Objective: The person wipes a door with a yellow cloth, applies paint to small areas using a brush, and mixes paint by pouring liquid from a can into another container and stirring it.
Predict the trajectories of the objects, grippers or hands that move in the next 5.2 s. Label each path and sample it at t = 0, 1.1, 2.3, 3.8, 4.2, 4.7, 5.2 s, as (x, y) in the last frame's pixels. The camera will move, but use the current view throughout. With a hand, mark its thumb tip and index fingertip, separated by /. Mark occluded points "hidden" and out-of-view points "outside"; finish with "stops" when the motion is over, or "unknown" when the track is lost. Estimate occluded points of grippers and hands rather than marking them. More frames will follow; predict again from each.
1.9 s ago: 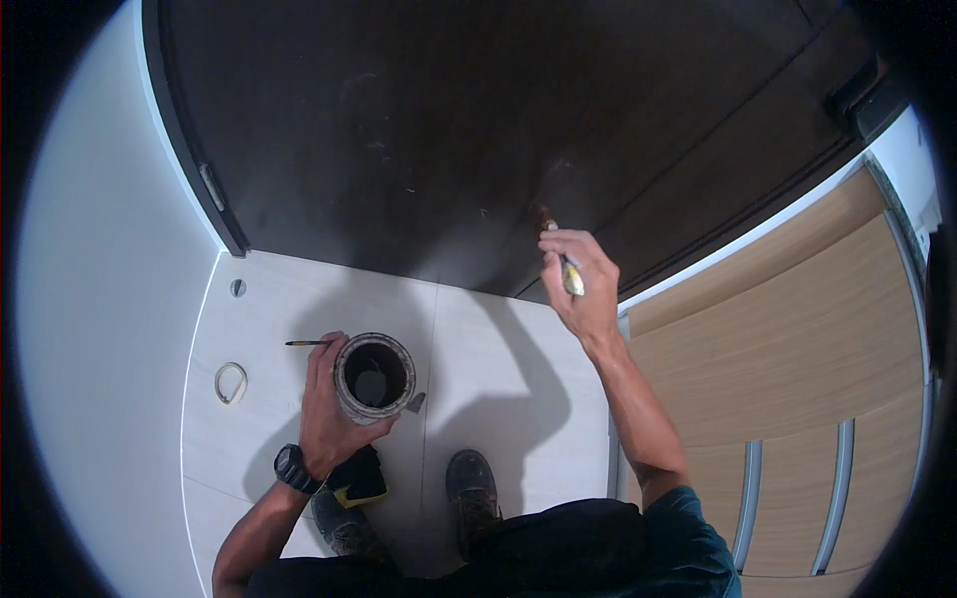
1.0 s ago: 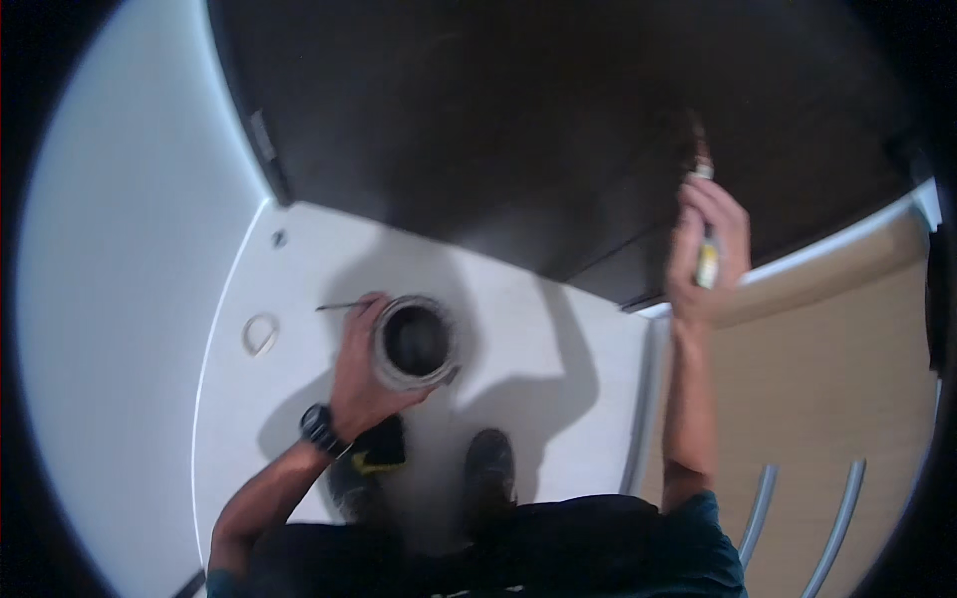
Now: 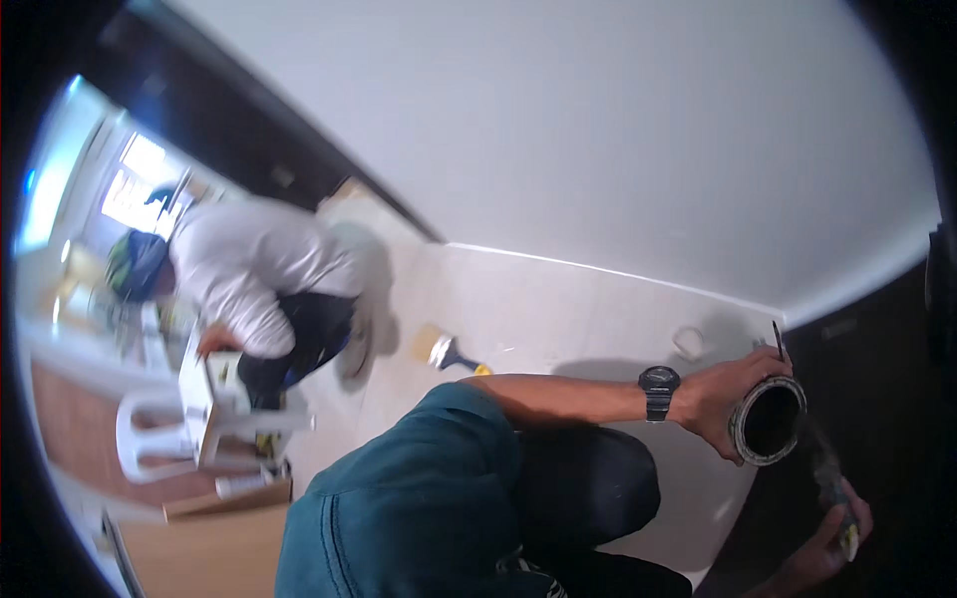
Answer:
open paint can with crusted rim: (769, 420) hidden hidden (71, 196) (93, 180) (101, 205) (113, 211)
paintbrush with stained yellow-white handle: (831, 486) hidden hidden (63, 195) (91, 179) (97, 208) (111, 214)
thin artist brush: (779, 342) hidden hidden (44, 218) (73, 206) (88, 229) (102, 230)

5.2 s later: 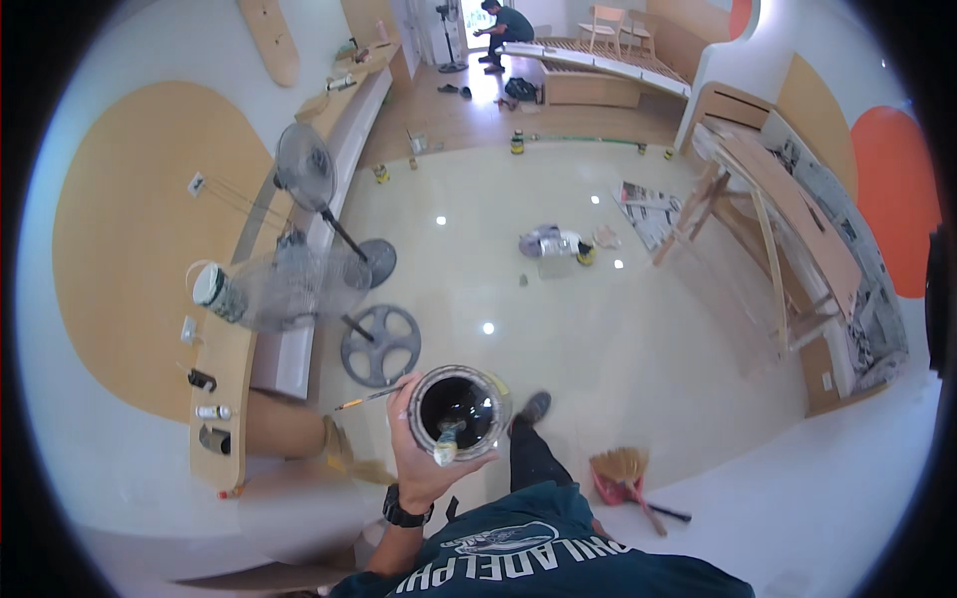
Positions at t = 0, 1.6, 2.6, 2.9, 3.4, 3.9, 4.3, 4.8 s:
open paint can with crusted rim: (458, 413) (560, 204) (560, 204) (564, 206) (566, 208) (563, 208) (559, 205) (565, 211)
paintbrush with stained yellow-white handle: (447, 438) (556, 209) (554, 210) (560, 212) (564, 216) (564, 216) (559, 213) (567, 220)
thin artist brush: (368, 398) (549, 192) (547, 193) (549, 194) (549, 196) (542, 197) (540, 196) (542, 204)
black and yellow rag: hidden (585, 238) (568, 226) stops
small round can cap: hidden (587, 247) hidden hidden hidden (586, 247) (588, 238) (569, 242)
left hand: (497, 454)/(424, 381) (573, 216)/(541, 193) (569, 215)/(543, 194) (573, 218)/(552, 196) (576, 224)/(555, 197) (571, 223)/(554, 196) (570, 219)/(548, 195) (572, 225)/(556, 198)
right hand: (585, 503)/(588, 505) (590, 262)/(587, 257) (588, 256)/(584, 248) (588, 256)/(584, 246) (589, 255)/(584, 247) (587, 254)/(586, 248) (584, 247)/(583, 241) (568, 253)/(564, 244)

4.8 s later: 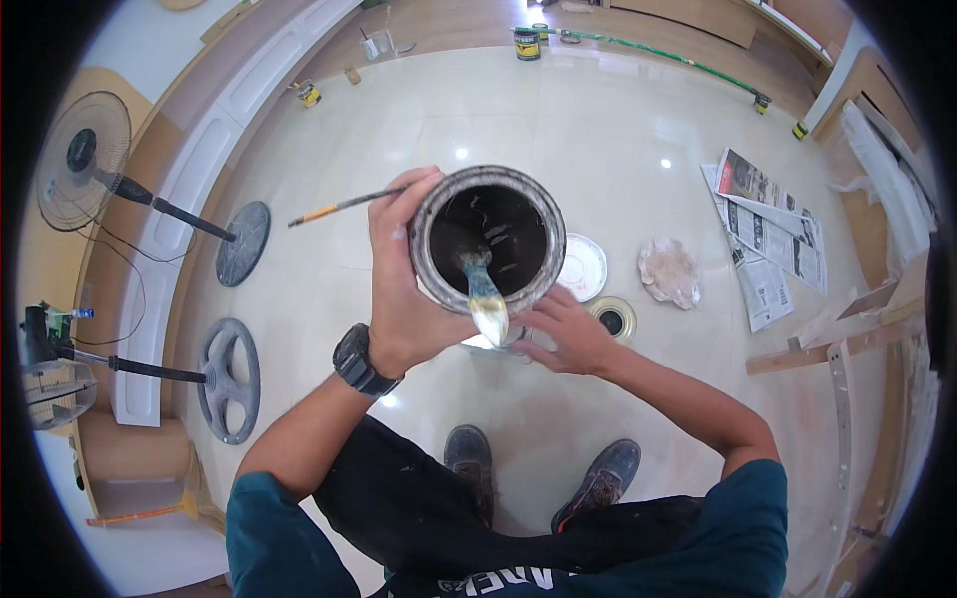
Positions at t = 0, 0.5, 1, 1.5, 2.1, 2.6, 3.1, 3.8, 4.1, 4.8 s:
open paint can with crusted rim: (487, 239) (531, 248) (555, 259) (592, 289) (598, 293) stops
paintbrush with stained yellow-white handle: (481, 287) (519, 289) (548, 296) (589, 318) (596, 326) stops
thin artist brush: (347, 203) (413, 202) (450, 218) (508, 239) (517, 232) stops
green and yellow can with narrow opening: (609, 321) (609, 321) (647, 276) (683, 217) (668, 200) stops
small round can cap: (519, 335) hidden hidden hidden (491, 323) (491, 323) (491, 323) hidden hidden hidden
left hand: (519, 303)/(433, 171) (561, 319)/(496, 199) (580, 323)/(526, 217) (606, 347)/(560, 242) (608, 353)/(571, 245) (609, 352)/(571, 245) unknown
right hand: (527, 345)/(521, 317) (607, 365)/(636, 299) (634, 310)/(668, 248) (679, 256)/(716, 165) (662, 252)/(683, 191) (667, 255)/(664, 211) (667, 253)/(651, 231) (663, 259)/(641, 245) stops

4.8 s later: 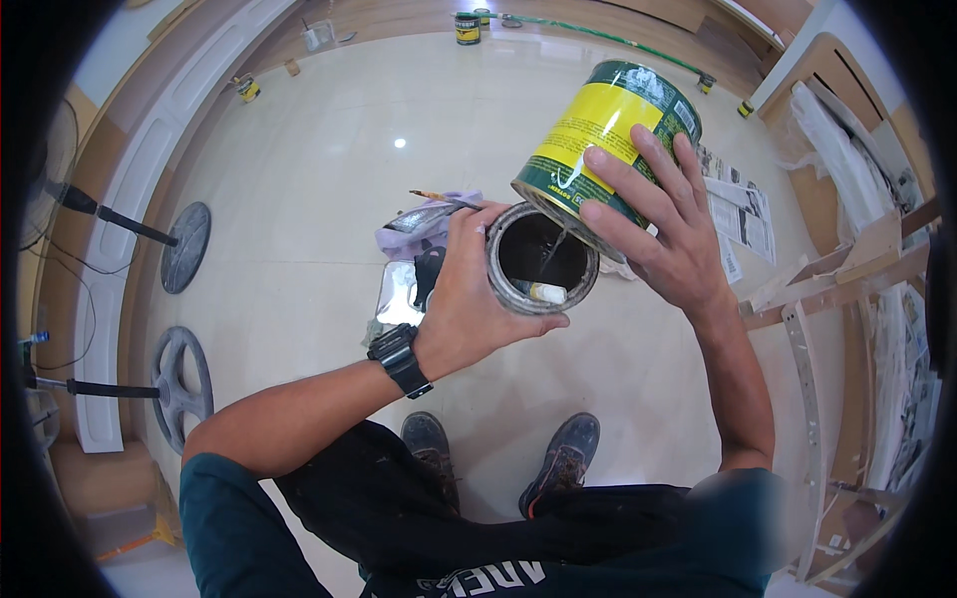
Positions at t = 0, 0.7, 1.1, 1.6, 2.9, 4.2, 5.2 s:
open paint can with crusted rim: (541, 259) (543, 265) (545, 289) (472, 200) (419, 179) (540, 304) (540, 290)
paintbrush with stained yellow-white handle: (540, 292) (538, 299) (529, 326) (463, 235) (406, 210) (552, 314) (554, 284)
thin artist brush: (446, 199) (444, 202) (447, 235) (362, 156) (302, 148) (491, 244) (486, 233)
green and yellow can with narrow opening: (607, 154) (618, 175) (618, 196) (579, 287) (566, 266) (566, 266) hidden
left hand: (559, 323)/(513, 206) (555, 325)/(519, 213) (538, 342)/(524, 229) (503, 266)/(436, 157) (460, 241)/(384, 143) (538, 357)/(537, 252) (542, 341)/(529, 243)
right hand: (605, 224)/(579, 205) (604, 219)/(645, 157) (596, 236)/(651, 174) (568, 316)/(600, 270) (572, 284)/(577, 256) (578, 327)/(561, 306) (572, 308)/(559, 285)

